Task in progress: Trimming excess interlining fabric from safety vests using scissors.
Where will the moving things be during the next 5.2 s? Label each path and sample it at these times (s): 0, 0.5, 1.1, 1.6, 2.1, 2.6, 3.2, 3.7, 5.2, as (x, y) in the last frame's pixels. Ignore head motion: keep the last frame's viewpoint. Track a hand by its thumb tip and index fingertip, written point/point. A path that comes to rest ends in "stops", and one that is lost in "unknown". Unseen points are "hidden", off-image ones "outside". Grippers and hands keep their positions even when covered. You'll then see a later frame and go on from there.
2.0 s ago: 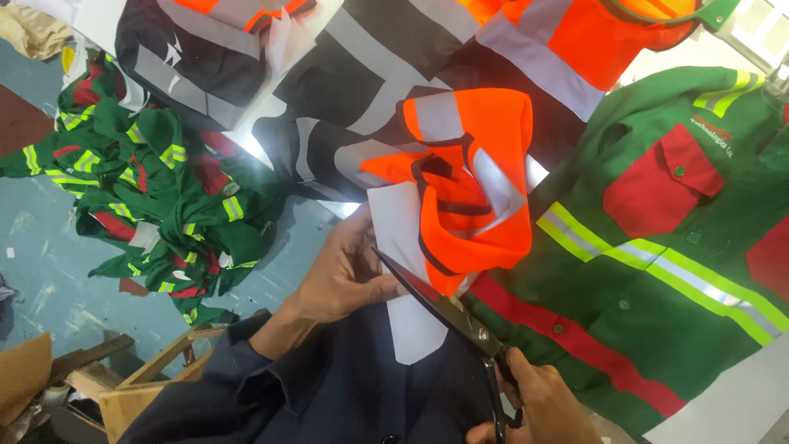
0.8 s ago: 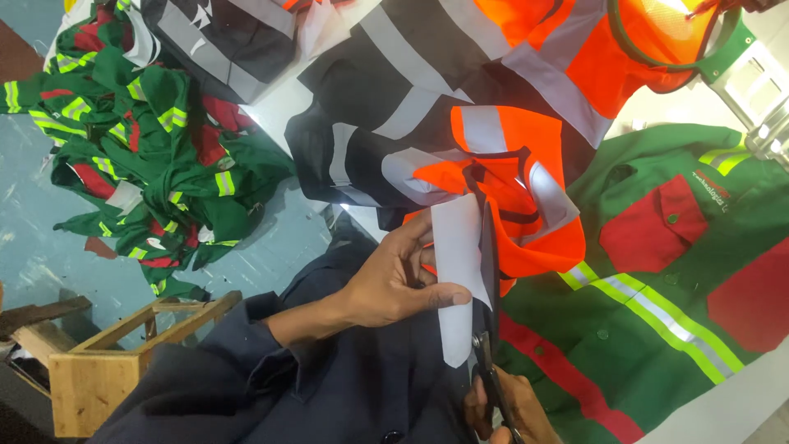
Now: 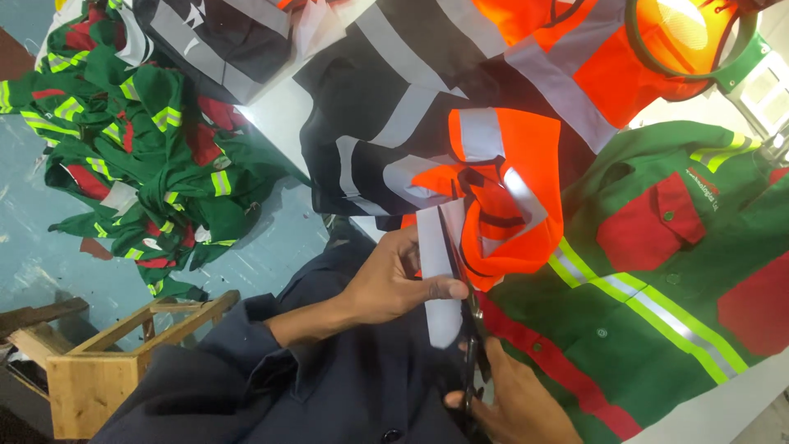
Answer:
large black scissors: (472, 308) (460, 299) (463, 301) (466, 301) (464, 297) (453, 298) (474, 317) (488, 318) (477, 325)
orange and black safety vest: (456, 179) (461, 181) (470, 174) (468, 168) (484, 187) (494, 187) (498, 178) (493, 178) (489, 180)
long white interlining piece: (440, 274) (438, 269) (443, 266) (444, 264) (437, 256) (443, 252) (476, 272) (476, 275) (461, 296)
left hand: (461, 296)/(465, 251) (461, 280)/(465, 250) (461, 280)/(465, 244) (466, 285)/(468, 248) (460, 276)/(457, 232) (449, 248)/(450, 227) (463, 266)/(442, 273) (465, 270)/(451, 276) (463, 256)/(449, 240)
right hand: (441, 394)/(474, 332) (479, 373)/(493, 315) (490, 264)/(509, 253) (505, 210)/(513, 197) (466, 364)/(478, 318) (448, 381)/(447, 318) (478, 359)/(455, 361) (527, 402)/(475, 368) (497, 411)/(480, 381)

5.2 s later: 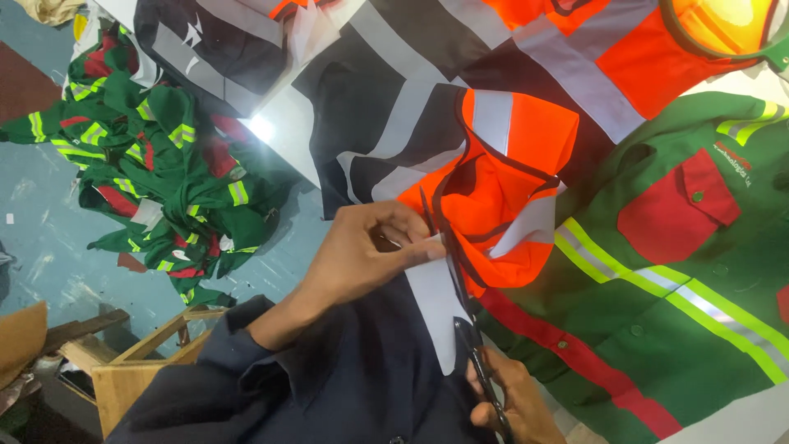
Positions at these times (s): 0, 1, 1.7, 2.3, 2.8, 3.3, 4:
large black scissors: (470, 327) (468, 336) (473, 333) (523, 312) (581, 325) (569, 263) (364, 156)
orange and black safety vest: (462, 179) (451, 182) (452, 179) (464, 177) (451, 189) (446, 186) (389, 213)
long white interlining piece: (438, 302) (441, 311) (450, 320) (339, 213) hidden hidden hidden
left hand: (437, 261)/(425, 244) (433, 285)/(418, 278) (441, 296)/(428, 291) (350, 217)/(351, 179) (458, 263)/(478, 245) (435, 253)/(452, 196) (431, 293)/(427, 243)
right hand: (486, 418)/(478, 385) (504, 426)/(473, 397) (491, 412)/(467, 359) (522, 427)/(505, 382) (485, 316)/(539, 309) (495, 257)/(514, 252) (418, 228)/(439, 203)

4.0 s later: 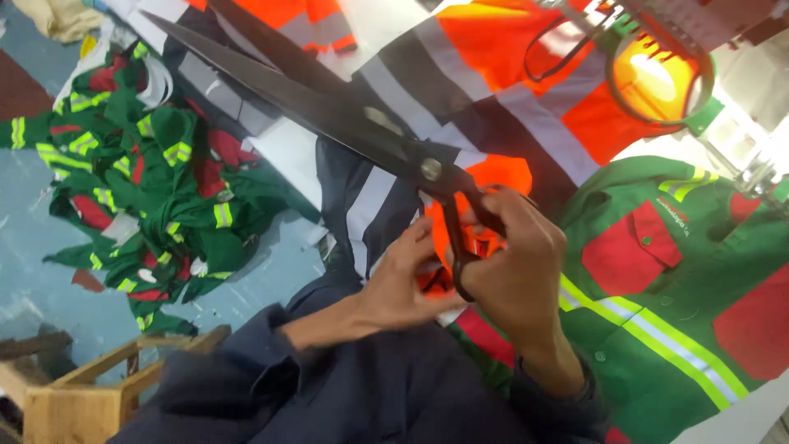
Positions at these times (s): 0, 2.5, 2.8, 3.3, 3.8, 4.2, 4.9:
large black scissors: (425, 166) (517, 346) (509, 335) (505, 340) (506, 339) stops
orange and black safety vest: (425, 222) (414, 195) (414, 194) (414, 196) (409, 194) (412, 196) (417, 201)
left hand: (466, 288)/(465, 246) (440, 270)/(435, 252) (439, 264)/(432, 247) (443, 269)/(437, 250) (480, 274)/(469, 243) (482, 277)/(478, 249) (481, 283)/(482, 256)
right hand: (462, 230)/(487, 208) (496, 383)/(532, 425) (465, 357)/(516, 377) (460, 365)/(511, 379) (486, 425)/(500, 395) (476, 424)/(494, 397) (458, 399)/(490, 398)

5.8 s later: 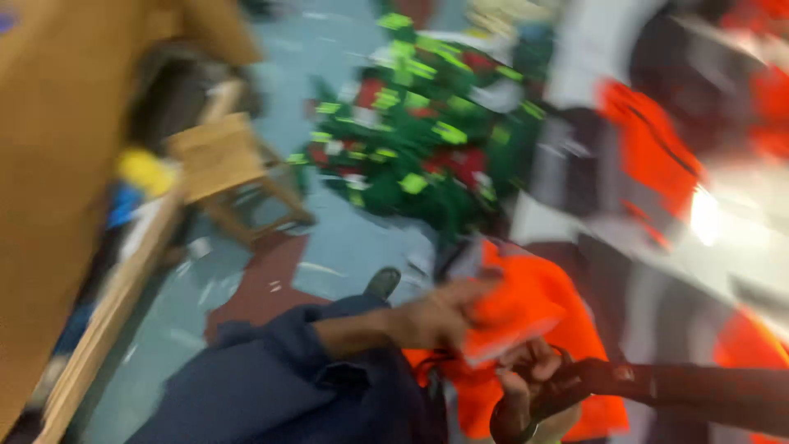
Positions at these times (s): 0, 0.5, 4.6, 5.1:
orange and black safety vest: (518, 327) (298, 244) outside outside
left hand: (456, 341)/(503, 308) (262, 278)/(260, 227) outside outside
right hand: (489, 411)/(516, 380) (298, 301)/(288, 259) unknown

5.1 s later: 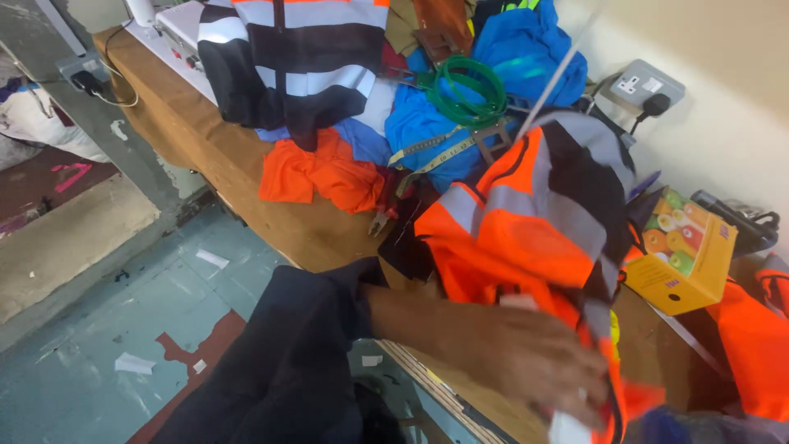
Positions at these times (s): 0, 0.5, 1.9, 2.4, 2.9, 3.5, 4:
orange and black safety vest: (542, 234) outside outside outside outside stops
pointed white interlining piece: (570, 413) outside outside outside outside outside outside
left hand: (548, 398)/(588, 409) outside outside outside outside outside outside

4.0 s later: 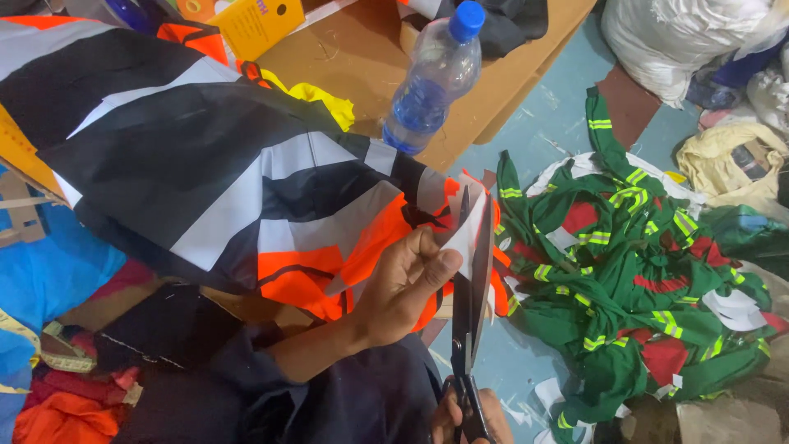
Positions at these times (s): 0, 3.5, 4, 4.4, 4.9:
large black scissors: (464, 349) (518, 346) (468, 290) (502, 284) (589, 436)
orange and black safety vest: (253, 191) (336, 213) (269, 245) (275, 215) (347, 237)
pointed white interlining piece: (466, 234) hidden (233, 207) (425, 245) (425, 245)
left hand: (449, 260)/(437, 273) (406, 271)/(417, 259) (146, 200)/(136, 181) (442, 321)/(463, 274) (478, 267)/(485, 251)
right hand: (459, 410)/(454, 412) outside/(514, 441) (422, 315)/(450, 293) (455, 311)/(463, 316) (456, 381)/(504, 389)

